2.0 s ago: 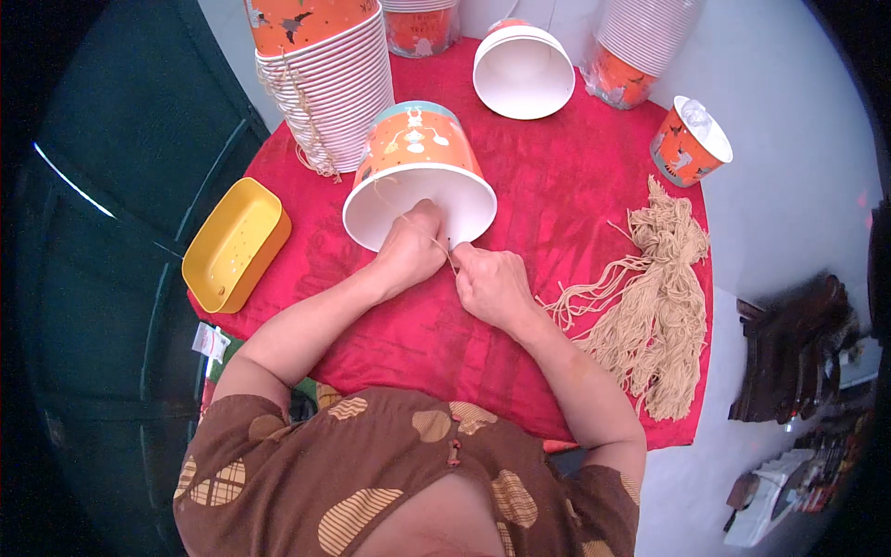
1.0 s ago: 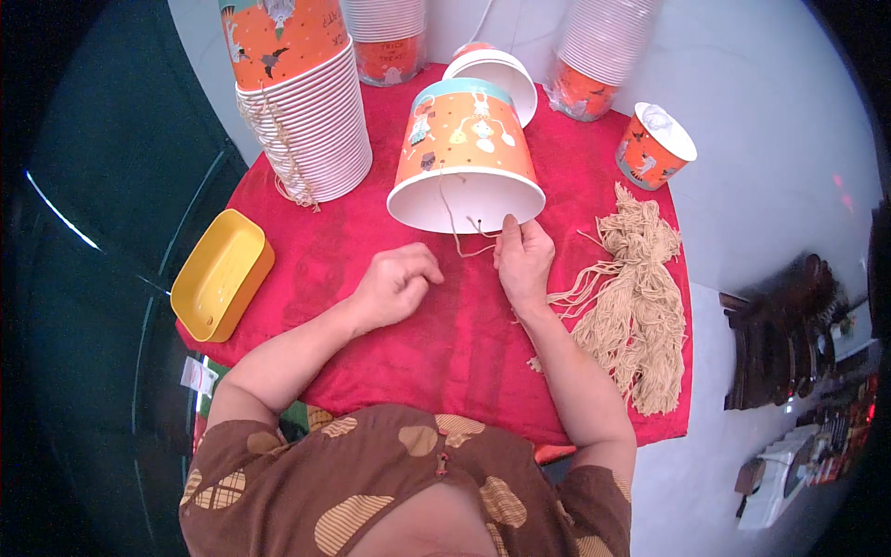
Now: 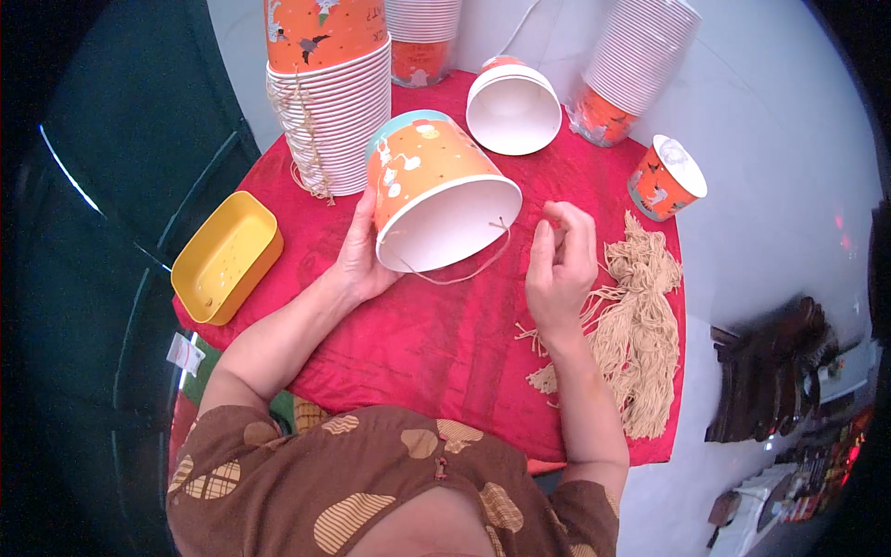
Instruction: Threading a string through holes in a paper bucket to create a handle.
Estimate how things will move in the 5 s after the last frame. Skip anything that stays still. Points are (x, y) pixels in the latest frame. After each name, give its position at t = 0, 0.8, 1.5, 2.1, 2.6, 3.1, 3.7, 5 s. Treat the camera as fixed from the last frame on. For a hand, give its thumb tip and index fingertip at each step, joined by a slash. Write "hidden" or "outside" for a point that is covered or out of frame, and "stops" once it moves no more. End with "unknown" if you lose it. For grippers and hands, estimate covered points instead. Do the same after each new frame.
orange paper bucket with teal base: (437, 192) (452, 205) (481, 195) (500, 198) (508, 211) (506, 211) (505, 215) (481, 215)
piece of tan twine: (455, 281) (493, 267) (557, 213) (570, 210) (538, 281) (537, 281) (532, 285) (473, 292)
left hand: (365, 181)/(419, 184) (397, 216)/(439, 214) (420, 229)/(425, 225) (442, 264)/(446, 269) (436, 262)/(445, 260) (433, 259)/(436, 259) (431, 275)/(422, 272) (401, 247)/(396, 244)
right hand: (542, 224)/(548, 206) (428, 288)/(427, 270) (476, 263)/(485, 271) (484, 258)/(490, 262) (451, 280)/(453, 261) (456, 280)/(453, 261) (458, 277)/(459, 274) (530, 239)/(555, 242)

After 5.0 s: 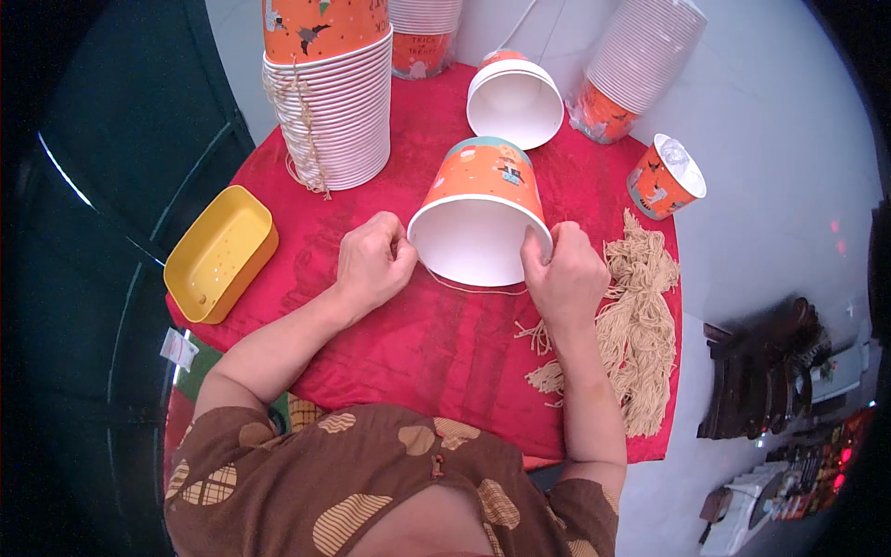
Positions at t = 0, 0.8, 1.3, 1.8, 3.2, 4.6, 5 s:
orange paper bucket with teal base: (482, 213) (402, 216) (395, 219) (393, 219) (405, 220) stops
piece of tan twine: (473, 291) (452, 302) (449, 308) stops
left hand: (400, 244)/(395, 241) (434, 278)/(444, 258) (442, 282)/(432, 274) (435, 286)/(425, 284) (440, 301)/(433, 301) (432, 292)/(426, 290) (429, 296)/(425, 293)
right hand: (532, 237)/(556, 242) (470, 259)/(472, 280) (459, 266)/(454, 285) (460, 280)/(459, 285) (452, 286)/(453, 288) (459, 295)/(453, 296) (460, 288)/(457, 289)

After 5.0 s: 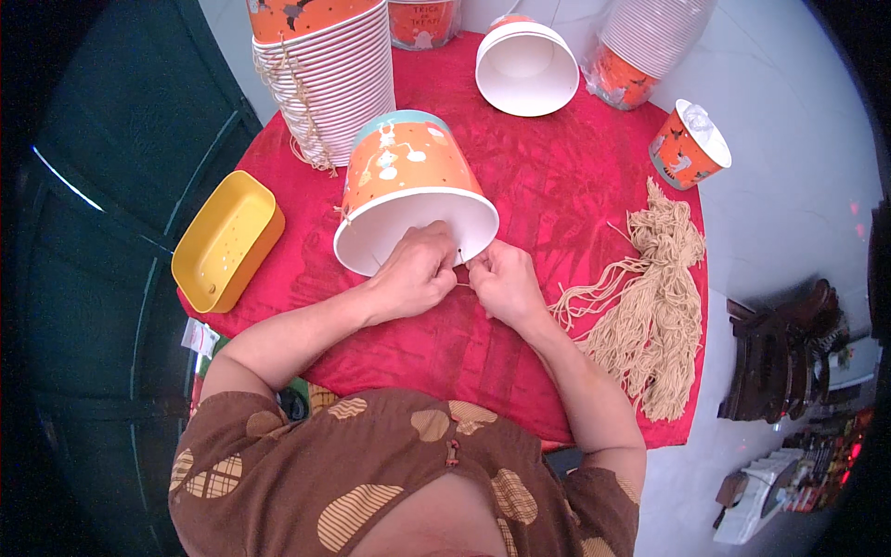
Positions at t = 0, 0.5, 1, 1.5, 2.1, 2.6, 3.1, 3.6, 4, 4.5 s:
orange paper bucket with teal base: (412, 192) (408, 193) (521, 147) (450, 165) (441, 162) (448, 169) (441, 167) (422, 150) (436, 162) (436, 165)
piece of tan twine: (462, 285) (466, 284) (475, 210) (454, 268) (450, 267) (448, 269) (444, 264) (451, 254) (455, 250) (427, 273)
left hand: (443, 272)/(438, 269) (454, 272)/(450, 266) (420, 255)/(418, 270) (339, 144)/(416, 151) (361, 148)/(411, 150) (364, 155)/(415, 154) (355, 143)/(410, 146) (340, 146)/(393, 139) (371, 175)/(397, 152) (374, 190)/(380, 148)
right hand: (475, 262)/(473, 263) (471, 257)/(469, 263) (534, 213)/(520, 230) (514, 221)/(513, 230) (525, 217)/(528, 216) (507, 216)/(526, 222) (507, 224)/(514, 224) (510, 225)/(522, 210) (434, 278)/(452, 244) (439, 295)/(438, 283)

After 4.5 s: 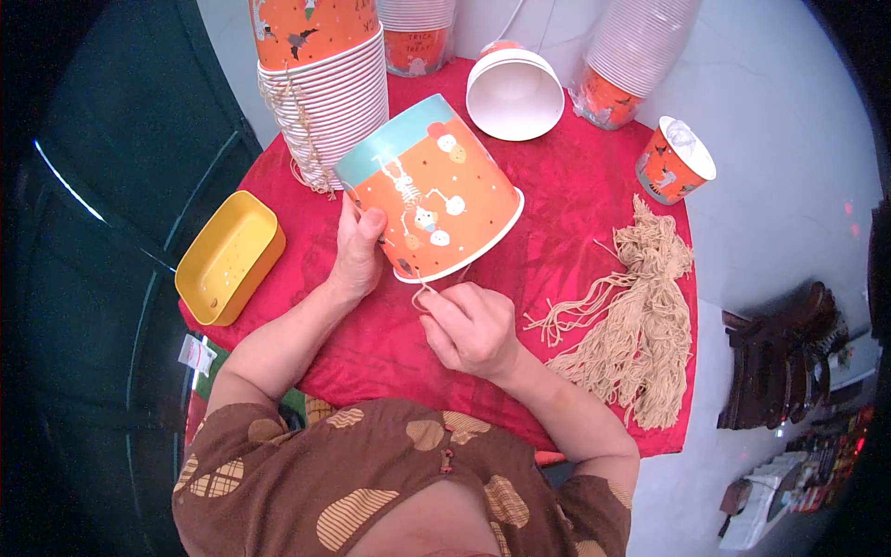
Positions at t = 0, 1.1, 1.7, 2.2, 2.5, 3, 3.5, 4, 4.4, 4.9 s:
orange paper bucket with teal base: (430, 188) (173, 41) outside outside outside (326, 2) (328, 7) (328, 10) stops
piece of tan twine: (422, 290) hidden (253, 21) (262, 32) (292, 39) (297, 55) (301, 62) (301, 66) (301, 67) hidden
left hand: (373, 211)/(378, 172) (130, 63)/(151, 52) outside outside outside outside outside (286, 3)/outside (287, 6)/outside (284, 9)/outside
right hand: (433, 310)/(432, 299) (469, 265)/(472, 266) stops

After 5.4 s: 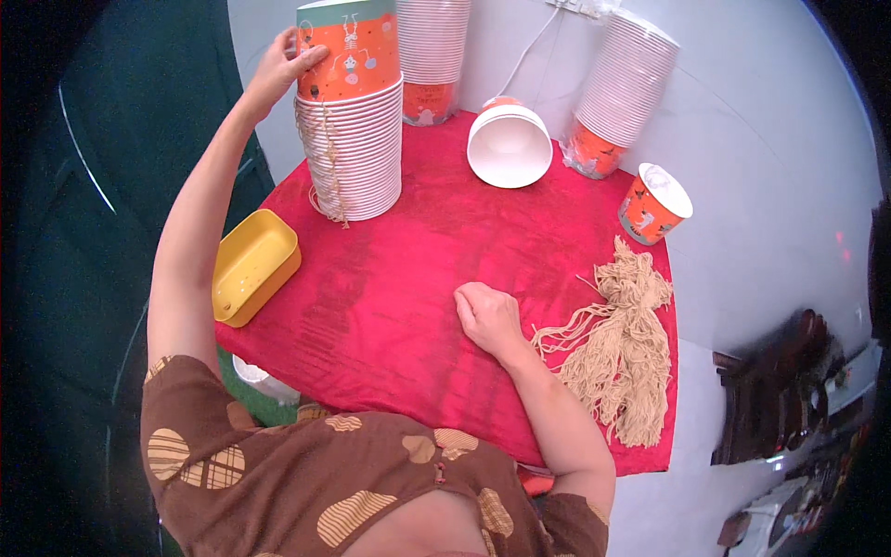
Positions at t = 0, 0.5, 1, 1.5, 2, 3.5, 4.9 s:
orange paper bucket with teal base: (348, 49) (362, 69) stops
orange paper bucket with teal base: (510, 149) (510, 149) (510, 149) (513, 151) (510, 153) (482, 223) (432, 230)
left hand: (322, 47)/(306, 32) (479, 159)/(467, 154) (474, 162)/(457, 166) (474, 154)/(463, 158) (469, 161)/(461, 163) (417, 215)/(406, 203) (437, 261)/(431, 254)
right hand: (461, 295)/(465, 297) (458, 296)/(464, 297) (459, 300)/(464, 300) (461, 301)/(464, 300) (460, 302)/(462, 300) (482, 284)/(483, 276) (574, 296)/(579, 290)

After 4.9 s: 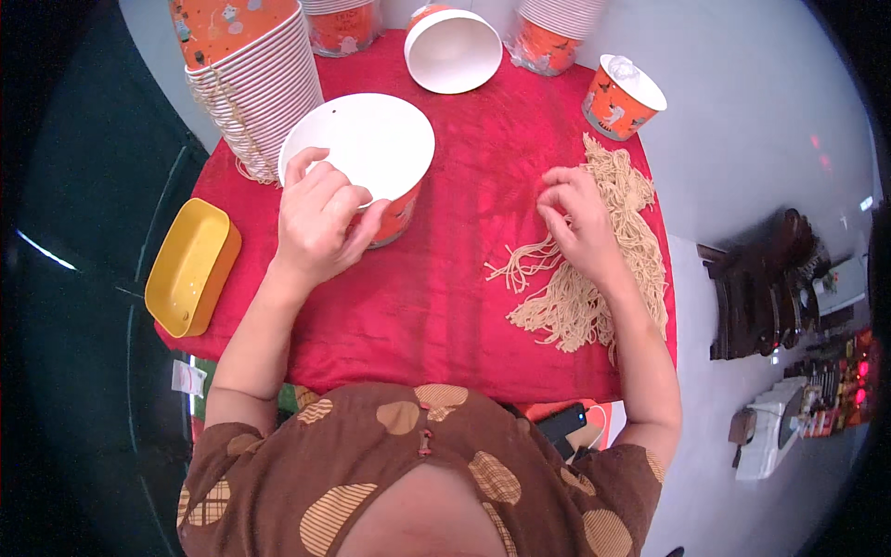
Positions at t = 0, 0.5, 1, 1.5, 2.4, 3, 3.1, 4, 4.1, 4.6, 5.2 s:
piece of tan twine: hidden (535, 253) (531, 255) (544, 246) (476, 264) (466, 276) (474, 272) (477, 273) (480, 270) (500, 269) (451, 271)
left hand: (376, 202)/(364, 198) (422, 297)/(417, 286) (435, 280)/(428, 280) (443, 267)/(464, 246) (451, 278)/(473, 265) (444, 261)/(445, 268) (440, 257)/(442, 264) (444, 285)/(440, 282) (445, 284)/(439, 286) (447, 276)/(439, 282) (443, 275)/(429, 283)
right hand: (546, 209)/(550, 201) (548, 263)/(548, 257) (539, 254)/(545, 253) (506, 269)/(509, 263) (474, 244)/(469, 251) (487, 237)/(477, 243) (488, 241)/(485, 243) (496, 268)/(500, 264) (501, 269)/(506, 265) (547, 268)/(551, 263) (456, 279)/(461, 265)

